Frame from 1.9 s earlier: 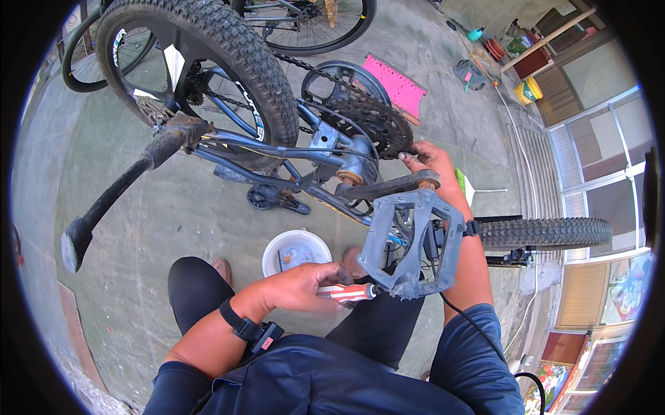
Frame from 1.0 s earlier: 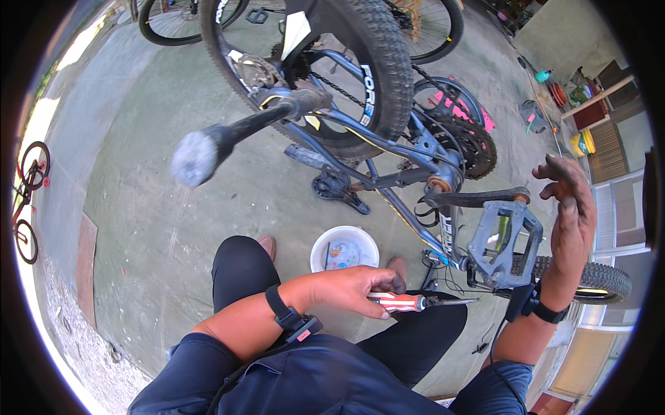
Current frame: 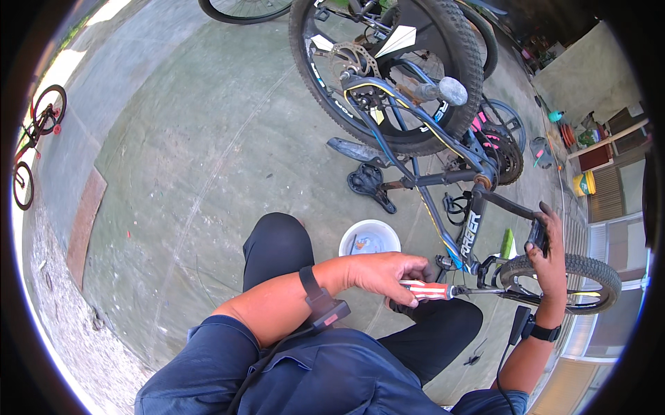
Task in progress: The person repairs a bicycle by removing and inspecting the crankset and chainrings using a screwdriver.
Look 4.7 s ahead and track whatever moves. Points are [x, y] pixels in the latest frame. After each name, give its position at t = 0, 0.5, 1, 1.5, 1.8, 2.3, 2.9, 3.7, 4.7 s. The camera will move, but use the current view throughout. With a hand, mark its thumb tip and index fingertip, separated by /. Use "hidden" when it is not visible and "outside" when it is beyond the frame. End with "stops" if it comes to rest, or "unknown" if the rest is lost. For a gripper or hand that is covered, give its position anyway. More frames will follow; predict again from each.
screwdriver with American flag handle: [439, 292] [443, 294] [431, 292] [429, 293] [427, 293] [424, 289] [421, 286] [414, 279] [420, 277]
round chainring guard: [500, 127] [500, 127] [500, 127] [500, 127] [500, 127] [500, 127] [500, 127] [507, 160] [530, 170]
bicycle crank with gray pedal: [538, 234] [498, 262] [441, 238] [426, 228] [417, 219] [411, 213] [417, 215] stops
left hand: [413, 306]/[425, 286] [416, 308]/[428, 289] [407, 306]/[423, 285] [406, 306]/[420, 286] [405, 305]/[420, 286] [403, 302]/[419, 282] [405, 300]/[418, 280] [400, 292]/[413, 276] [407, 290]/[419, 275]
right hand: [528, 247]/[539, 214] [488, 269]/[510, 238] [430, 246]/[454, 224] [414, 230]/[437, 215] [407, 219]/[426, 207] [408, 215]/[420, 202] [512, 196]/[510, 188] [514, 178]/[502, 166] [522, 172]/[519, 165]

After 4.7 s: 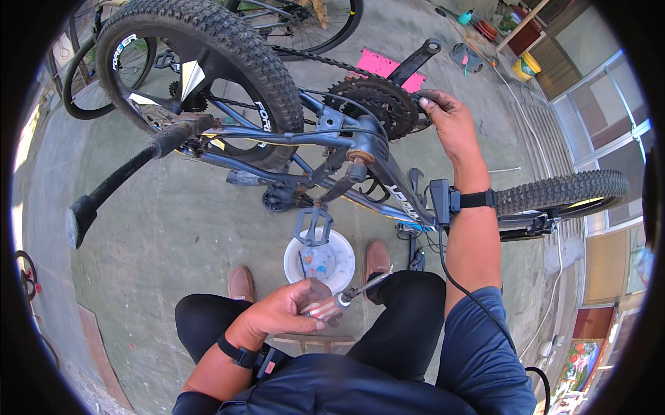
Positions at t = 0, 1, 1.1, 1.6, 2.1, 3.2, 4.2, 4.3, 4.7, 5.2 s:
round chainring guard: [405, 110] [408, 108] [408, 108] [404, 109] [382, 111] [370, 98] stops
right hand: [423, 103]/[416, 96] [433, 105]/[428, 98] [433, 104]/[428, 97] [430, 106]/[426, 99] [416, 120]/[409, 109] [425, 113]/[406, 107] [415, 120]/[405, 111] [415, 113]/[403, 105] [391, 107]/[384, 105] [397, 101]/[394, 96]

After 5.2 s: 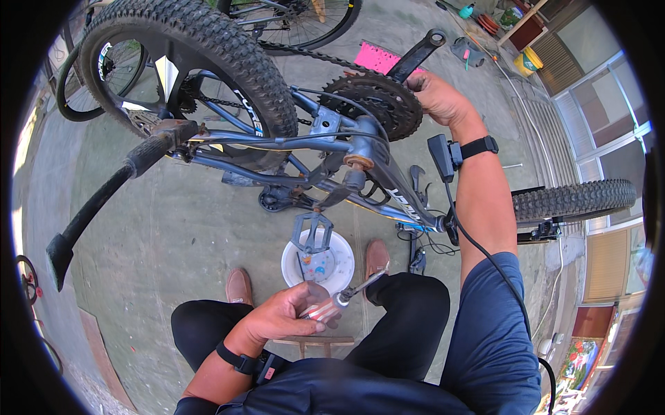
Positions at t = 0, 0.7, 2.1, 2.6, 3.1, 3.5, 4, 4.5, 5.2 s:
screwdriver with American flag handle: [334, 304] [333, 304] [336, 303] [335, 302] [334, 303] [334, 299] [342, 253] [385, 202] [387, 198]
round chainring guard: [372, 102] [372, 91] [370, 69] [398, 32] [381, 66] [371, 90] stops
left hand: [322, 329]/[332, 303] [322, 329]/[332, 302] [326, 329]/[335, 301] [325, 330]/[334, 301] [324, 330]/[333, 301] [324, 325]/[330, 296] [339, 288]/[336, 261] [391, 228]/[379, 215] [395, 222]/[381, 209]
right hand: [399, 100]/[396, 93] [421, 94]/[416, 90] [425, 88]/[421, 86] [458, 56]/[454, 55] [436, 78]/[432, 74] [419, 94]/[416, 90] [413, 92]/[407, 91] [412, 89]/[406, 86] [412, 87]/[408, 82]

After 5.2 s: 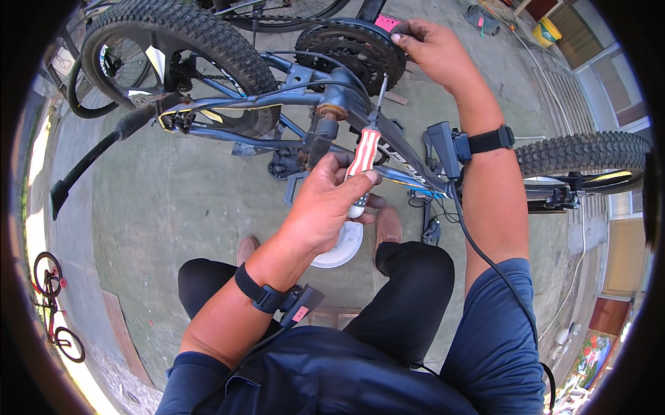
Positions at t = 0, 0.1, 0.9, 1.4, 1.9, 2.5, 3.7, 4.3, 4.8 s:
screwdriver with American flag handle: [367, 148] [367, 149] [360, 154] [360, 156] [359, 157] [355, 162] [353, 144] [362, 139] [364, 142]
left hand: [373, 172]/[365, 162] [372, 172]/[363, 162] [363, 178]/[356, 167] [361, 181]/[354, 169] [362, 182]/[355, 169] [358, 187]/[352, 174] [357, 170]/[348, 158] [367, 163]/[355, 152] [368, 165]/[356, 155]
right hand: [394, 39]/[392, 35] [392, 37]/[390, 34] [394, 46]/[386, 43] [394, 41]/[384, 36] [394, 43]/[385, 37] [403, 59]/[400, 53] [398, 57]/[396, 51] stops

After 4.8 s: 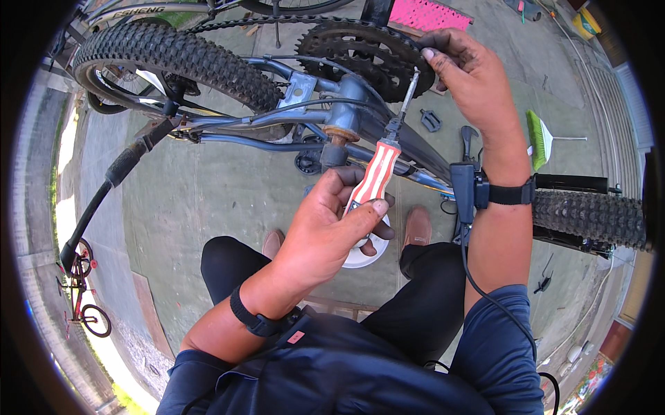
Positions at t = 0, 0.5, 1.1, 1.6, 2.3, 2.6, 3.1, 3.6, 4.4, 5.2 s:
left hand: [380, 202]/[372, 180] [380, 211]/[373, 187] [379, 209]/[375, 182] [374, 203]/[376, 183] [370, 194]/[372, 175] [374, 190]/[375, 175] [377, 189]/[377, 176] [373, 189]/[376, 174] [376, 202]/[375, 187] [376, 195]/[376, 174]
right hand: [428, 54]/[419, 44] [438, 82]/[422, 60] [435, 77]/[422, 70] [435, 75]/[423, 63] [430, 53]/[418, 41] [431, 50]/[417, 41] [432, 52]/[419, 44] [430, 48]/[419, 43] [429, 46]/[423, 43] [434, 44]/[430, 49]

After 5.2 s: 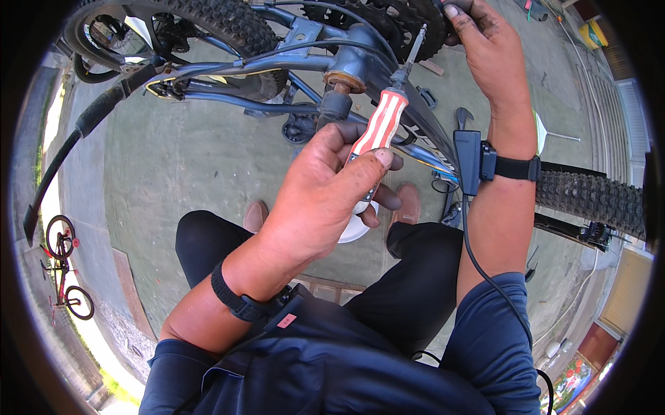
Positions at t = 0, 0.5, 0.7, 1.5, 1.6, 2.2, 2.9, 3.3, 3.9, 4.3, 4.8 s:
screwdriver with American flag handle: [384, 120] [385, 120] [387, 118] [392, 114] [392, 112] [394, 109] [384, 100] [374, 107] [370, 103] [371, 102] [362, 89]
left hand: [383, 151]/[380, 133] [384, 150]/[380, 132] [384, 147]/[382, 130] [390, 142]/[387, 126] [390, 141]/[387, 126] [395, 132]/[392, 123] [373, 124]/[347, 96] [316, 98]/[342, 102] [334, 106]/[345, 106] [313, 102]/[362, 108] [344, 114]/[329, 104]

